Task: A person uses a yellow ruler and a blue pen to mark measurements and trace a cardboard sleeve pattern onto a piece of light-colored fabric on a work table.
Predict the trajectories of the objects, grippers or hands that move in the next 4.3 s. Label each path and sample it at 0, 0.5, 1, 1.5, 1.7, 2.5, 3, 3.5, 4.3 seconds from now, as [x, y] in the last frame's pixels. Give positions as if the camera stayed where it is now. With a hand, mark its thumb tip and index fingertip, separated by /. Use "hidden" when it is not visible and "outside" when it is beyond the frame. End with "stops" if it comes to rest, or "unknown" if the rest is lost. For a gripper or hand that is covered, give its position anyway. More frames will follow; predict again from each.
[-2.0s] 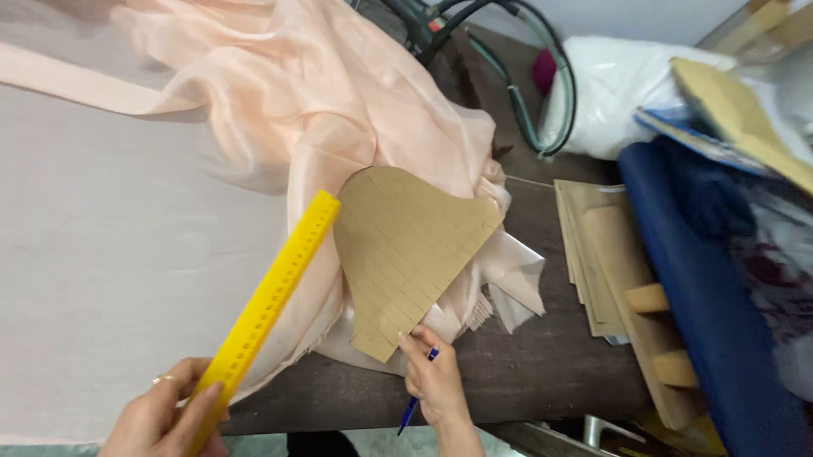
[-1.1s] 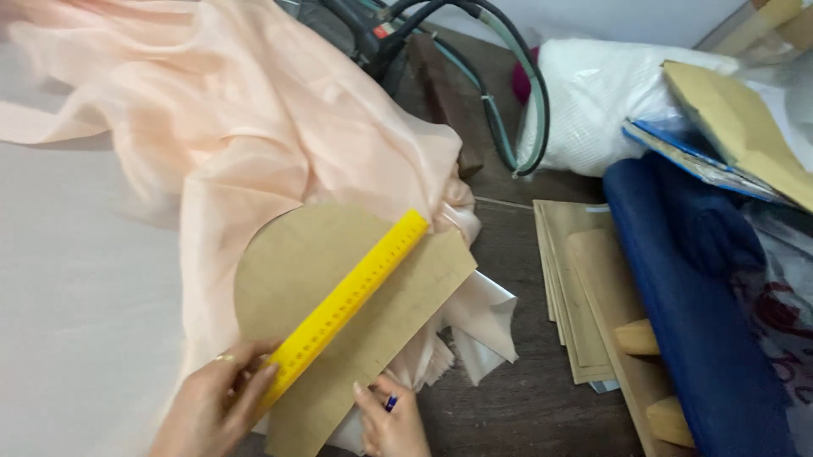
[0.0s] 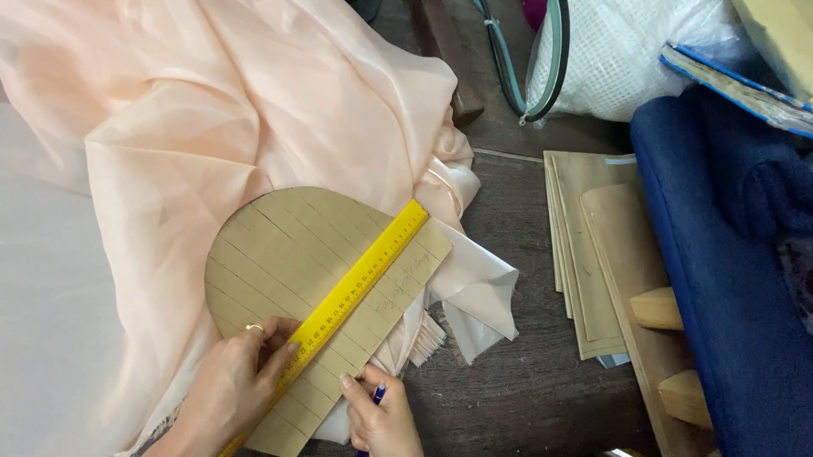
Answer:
yellow ruler: [333, 308] [320, 323] [321, 321] [326, 311] [324, 310] [320, 307] [312, 308] stops
blue pen: [373, 409] [362, 444] outside outside outside outside outside outside outside
cardboard sleeve pattern: [315, 294] [325, 281] [329, 278] [324, 280] [316, 277] stops
left hand: [292, 347]/[299, 335] [294, 345]/[294, 331] [293, 350]/[291, 334] [282, 343]/[291, 319] [281, 340]/[290, 321] [283, 341]/[287, 319] [271, 339]/[280, 325] [272, 344]/[281, 322] [272, 349]/[281, 326]
right hand: [341, 376]/[358, 400] [345, 377]/[345, 386] [319, 403]/[318, 403] [320, 398]/[319, 416] [366, 389]/[334, 431] [428, 419]/[374, 444] outside/[285, 434] outside outside

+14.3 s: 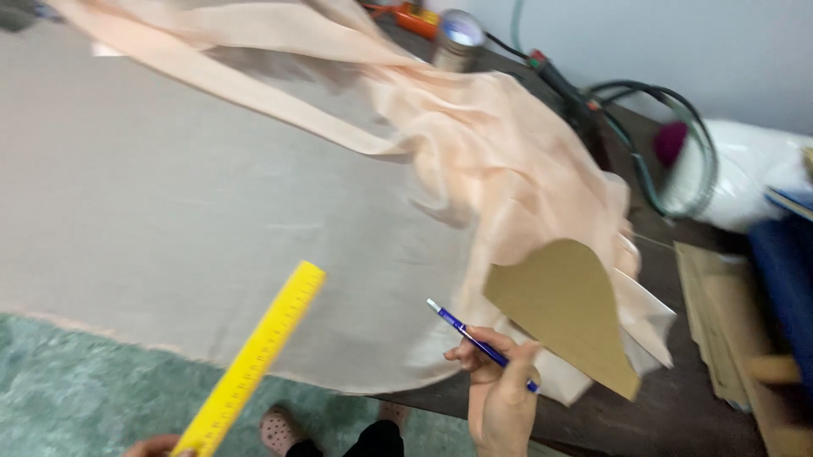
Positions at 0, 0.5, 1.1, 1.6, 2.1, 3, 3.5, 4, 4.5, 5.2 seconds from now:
yellow ruler: hidden hidden [243, 300] [218, 296] [238, 280] [213, 263] [205, 245] [219, 244] stops
blue pen: [483, 345] [341, 270] [328, 200] [306, 196] [314, 185] [263, 173] [296, 155] [291, 177] [288, 181] [286, 189]
right hand: [535, 346]/[471, 336] [315, 283]/[316, 264] [307, 213]/[307, 204] [287, 207]/[289, 199] [295, 195]/[296, 187] [246, 186]/[248, 179] [290, 148]/[290, 144] [279, 178]/[281, 174] [276, 180]/[277, 179] [271, 191]/[270, 189]

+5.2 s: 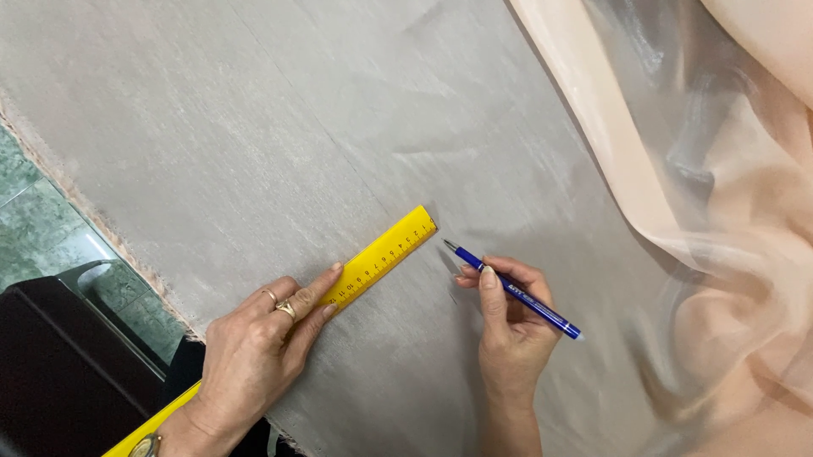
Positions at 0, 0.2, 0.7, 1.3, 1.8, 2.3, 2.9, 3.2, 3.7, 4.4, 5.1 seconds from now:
blue pen: [514, 291] [504, 290] [495, 289] [491, 288] [493, 287] [492, 288] [491, 289] [491, 290] [490, 291] [494, 293] [473, 306]
right hand: [486, 274]/[485, 263] [476, 276]/[477, 261] [465, 275]/[464, 264] [462, 273]/[459, 260] [461, 272]/[459, 261] [461, 271]/[460, 260] [463, 274]/[459, 262] [460, 274]/[459, 261] [460, 275]/[458, 264] [466, 277]/[464, 266] [443, 289]/[440, 277]

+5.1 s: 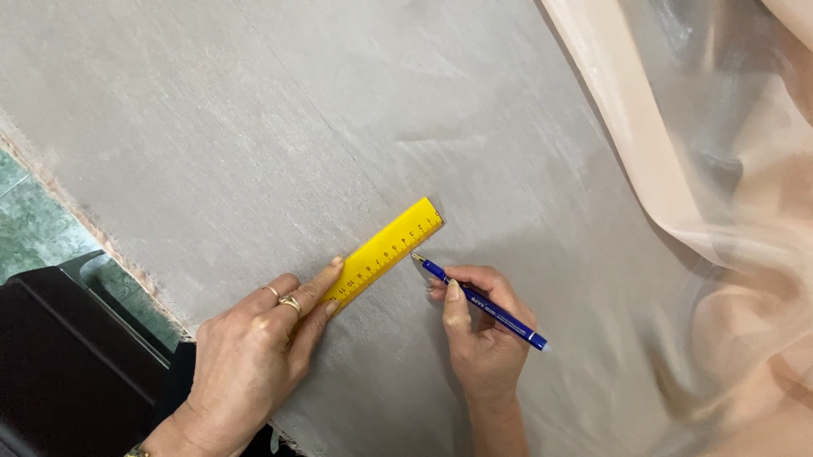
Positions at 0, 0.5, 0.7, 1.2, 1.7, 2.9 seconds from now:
blue pen: [480, 302] [482, 299] [483, 299] [482, 299] [484, 299] [509, 285]
right hand: [448, 284]/[445, 271] [450, 282]/[446, 268] [453, 281]/[447, 270] [451, 282]/[447, 269] [454, 282]/[449, 271] [473, 268]/[469, 258]

